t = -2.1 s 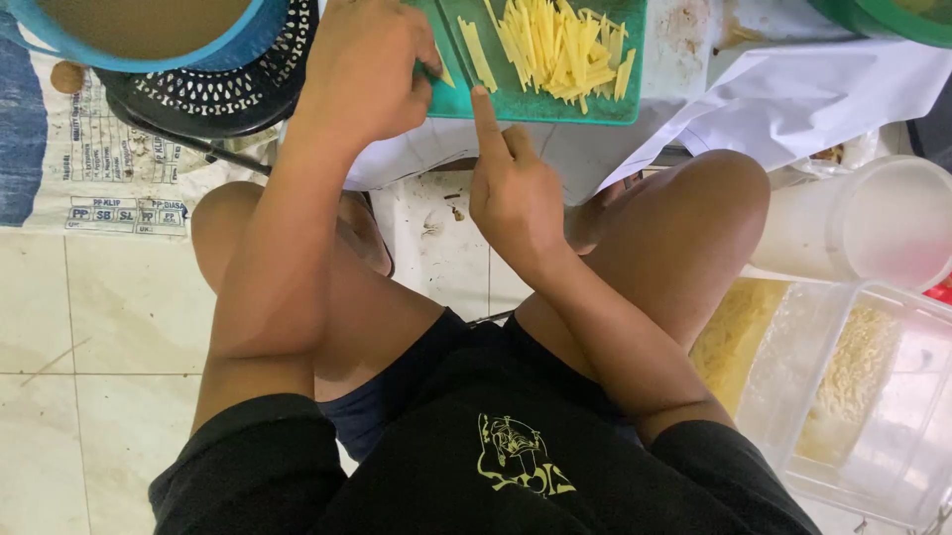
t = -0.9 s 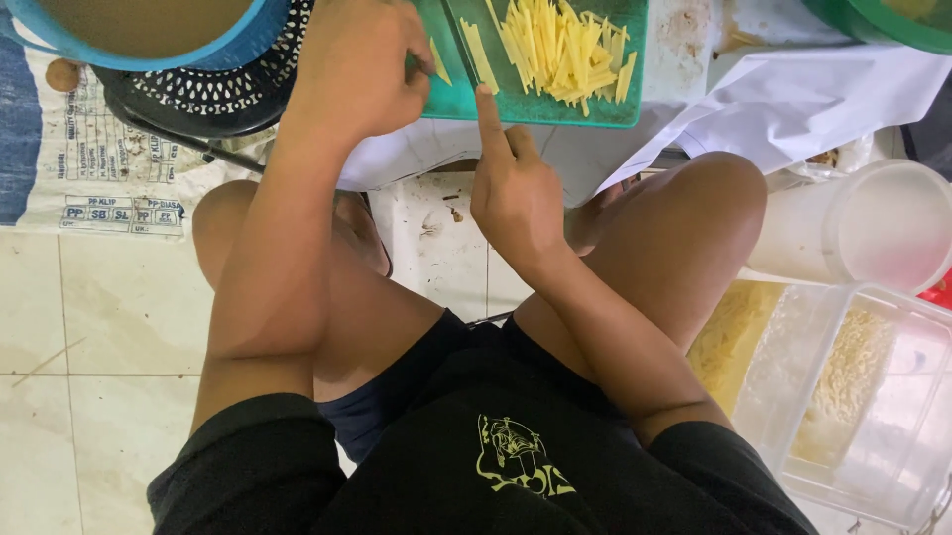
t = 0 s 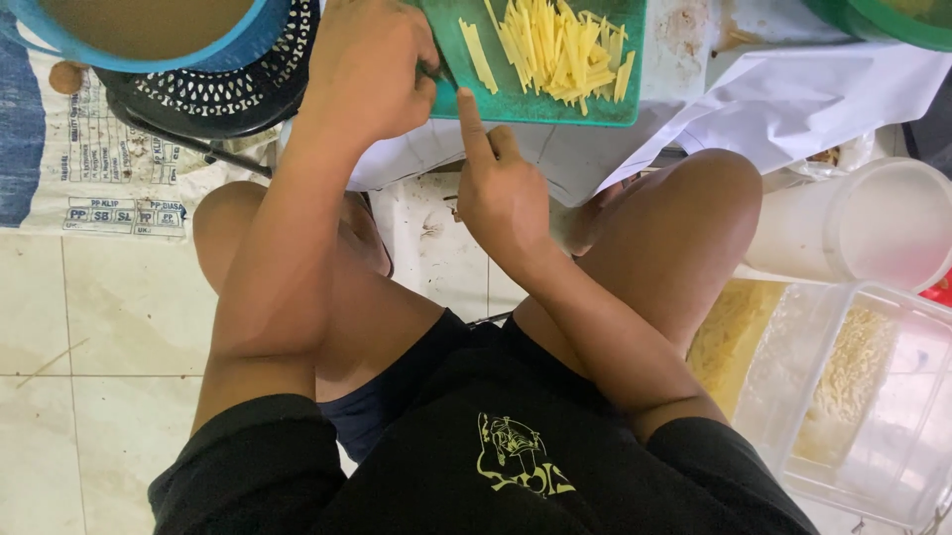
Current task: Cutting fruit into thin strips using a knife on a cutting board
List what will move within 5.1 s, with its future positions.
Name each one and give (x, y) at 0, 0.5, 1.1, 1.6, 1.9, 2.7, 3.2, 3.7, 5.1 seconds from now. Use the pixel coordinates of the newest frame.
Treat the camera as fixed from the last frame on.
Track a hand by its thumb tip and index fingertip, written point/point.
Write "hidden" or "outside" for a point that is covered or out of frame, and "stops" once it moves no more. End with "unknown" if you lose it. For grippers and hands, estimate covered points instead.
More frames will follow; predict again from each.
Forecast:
black-handled kitchen knife: (458, 89) (462, 95) (454, 90) (464, 97) (489, 93) (508, 101) (652, 44) (729, 51) (718, 51)
pale yellow fruit slice: (439, 65) (441, 63) (455, 64) (468, 65) (476, 66) (509, 72) (481, 58) stops
left hand: (409, 84)/(422, 72) (396, 67)/(408, 59) (404, 85)/(420, 70) (361, 35)/(382, 25) (412, 73)/(446, 42) (496, 112)/(505, 59) unknown
right hand: (478, 169)/(467, 96) (482, 169)/(473, 104) (474, 155)/(464, 97) (492, 160)/(474, 96) (523, 148)/(500, 100) (528, 153)/(504, 108) (660, 101)/(682, 43) (733, 114)/(759, 50) (720, 110)/(747, 50)

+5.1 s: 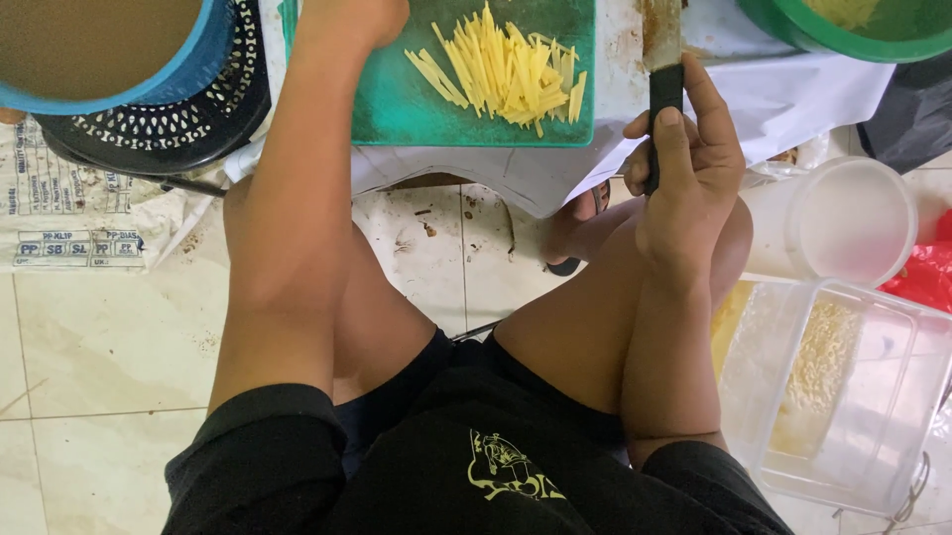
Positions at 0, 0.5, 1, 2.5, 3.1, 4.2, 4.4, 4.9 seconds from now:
black-handled kitchen knife: (663, 62) (582, 73) (465, 111) (413, 86) (432, 98) (430, 95) (422, 104) (408, 87)
pale yellow fruit slice: hidden (379, 23) (393, 57) (395, 70) (399, 68) (396, 69) stops
right hand: (669, 117)/(689, 61) (592, 129)/(604, 74) (488, 159)/(477, 108) (441, 155)/(423, 94) (460, 160)/(442, 105) (456, 158)/(441, 102) (447, 164)/(430, 109) (435, 155)/(417, 94)

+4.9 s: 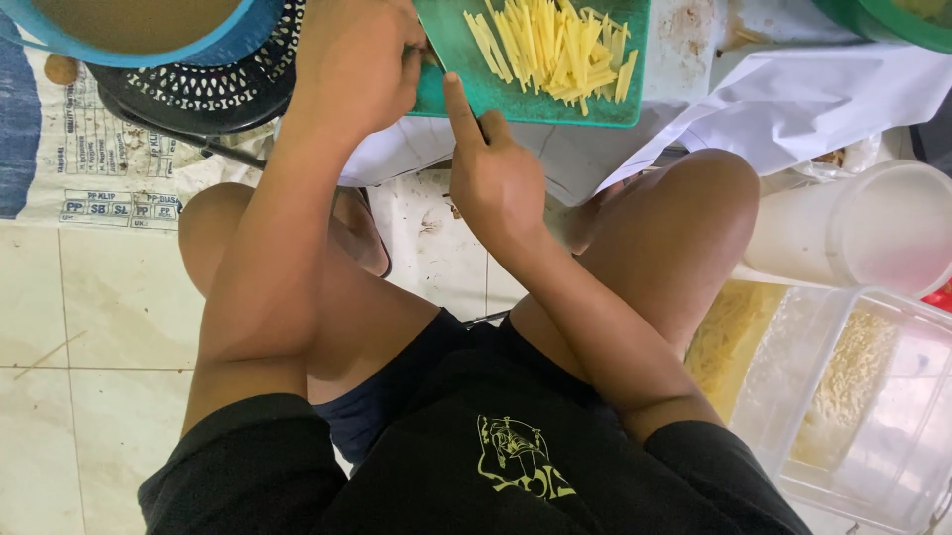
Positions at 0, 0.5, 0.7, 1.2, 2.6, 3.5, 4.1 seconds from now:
black-handled kitchen knife: (446, 71) (460, 77) (452, 86) (444, 67) (457, 73) (446, 84) (451, 93)
left hand: (409, 58)/(418, 55) (416, 58)/(418, 58) (411, 60)/(417, 61) (408, 63)/(411, 63) (401, 69)/(406, 67) (398, 75)/(409, 62) (352, 16)/(363, 16)
right hand: (469, 144)/(456, 79) (481, 140)/(470, 83) (474, 148)/(461, 93) (469, 138)/(456, 73) (480, 140)/(467, 79) (470, 144)/(453, 87) (484, 151)/(466, 97)

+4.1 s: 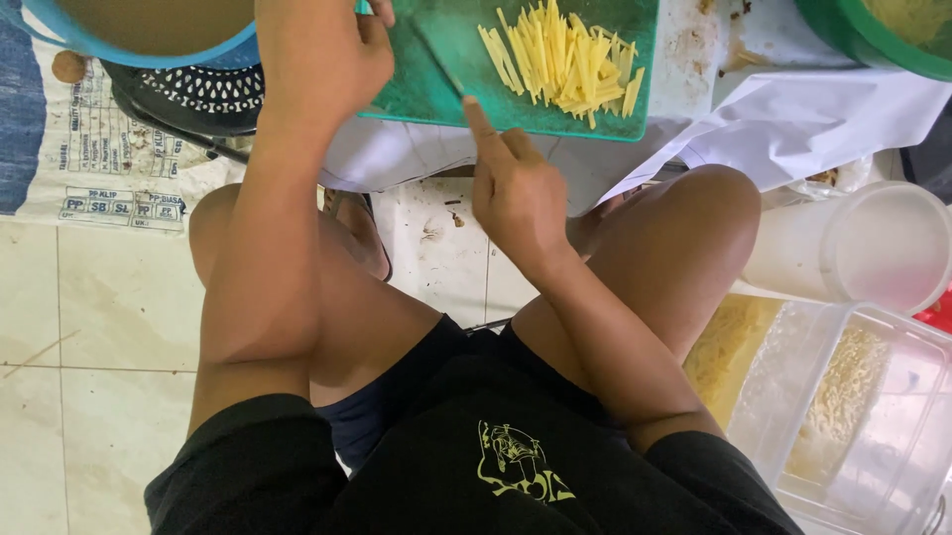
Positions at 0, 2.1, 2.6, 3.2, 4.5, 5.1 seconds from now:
black-handled kitchen knife: (463, 97) (708, 72) (610, 87) (528, 100) (467, 104) (452, 91)
curved yellow fruit slice: hidden hidden outside (438, 45) (439, 71) (432, 71)
left hand: (368, 18)/(378, 19) outside outside (411, 24)/(428, 33) (418, 63)/(419, 61) (414, 64)/(416, 55)
right hand: (492, 154)/(477, 100) (714, 133)/(734, 74) (624, 142)/(632, 87) (547, 147)/(550, 96) (488, 167)/(474, 111) (474, 159)/(463, 98)

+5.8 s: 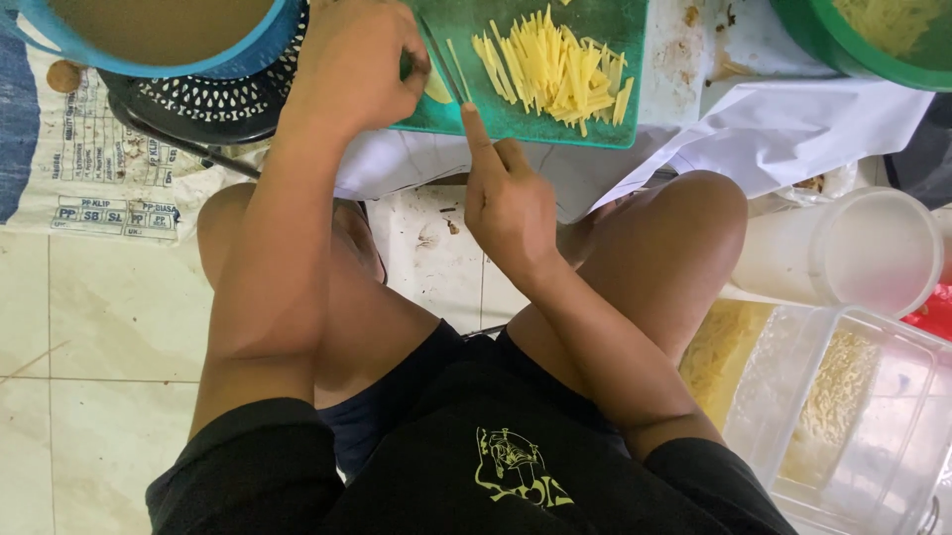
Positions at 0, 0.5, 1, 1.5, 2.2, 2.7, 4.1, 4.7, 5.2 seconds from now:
black-handled kitchen knife: (461, 104) (452, 105) (454, 94) (459, 110) (459, 108) (452, 102) (446, 91) (454, 106) (444, 97)
left hand: (412, 69)/(415, 72) (412, 70)/(417, 65) (410, 70)/(411, 71) (410, 71)/(409, 70) (410, 76)/(415, 71) (407, 75)/(409, 75) (400, 80)/(405, 80) (403, 84)/(408, 76) (398, 80)/(398, 82)
right hand: (484, 167)/(471, 109) (475, 174)/(460, 112) (475, 152)/(462, 99) (484, 173)/(467, 117) (484, 169)/(467, 116) (476, 170)/(460, 110) (469, 150)/(457, 95) (481, 167)/(466, 113) (468, 160)/(453, 102)

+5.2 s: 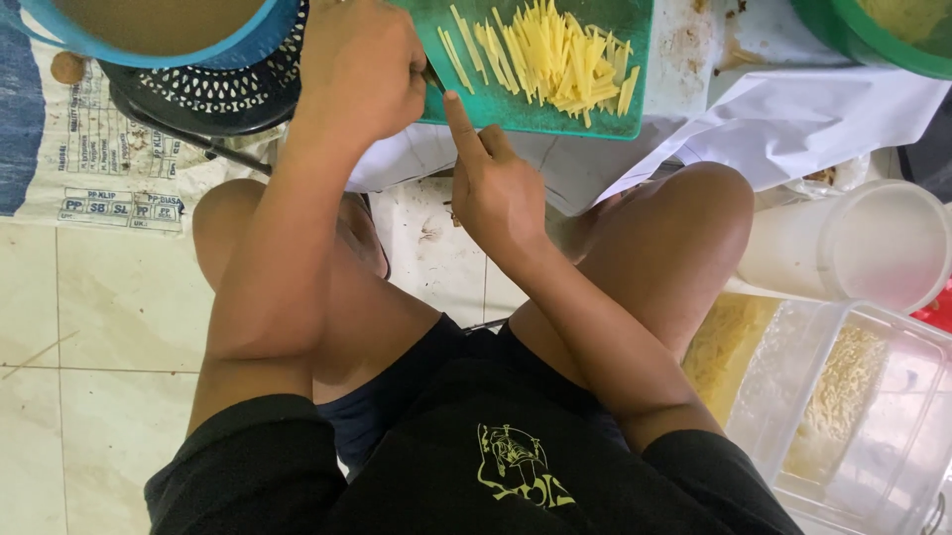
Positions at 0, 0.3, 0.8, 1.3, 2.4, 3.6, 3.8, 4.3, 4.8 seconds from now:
black-handled kitchen knife: (445, 92) (435, 76) (455, 106) (434, 78) (440, 89) (440, 92) (445, 93) (450, 107) (518, 107)
left hand: (397, 75)/(398, 77) (394, 77)/(400, 73) (406, 77)/(410, 74) (399, 74)/(397, 81) (405, 78)/(412, 76) (385, 84)/(404, 69) (385, 82)/(400, 77) (361, 33)/(380, 29) (462, 103)/(484, 84)
right hand: (469, 156)/(454, 97) (459, 137)/(445, 79) (484, 168)/(464, 112) (465, 144)/(447, 82) (464, 148)/(446, 91) (468, 153)/(450, 97) (473, 149)/(457, 95) (483, 164)/(464, 111) (537, 155)/(513, 113)

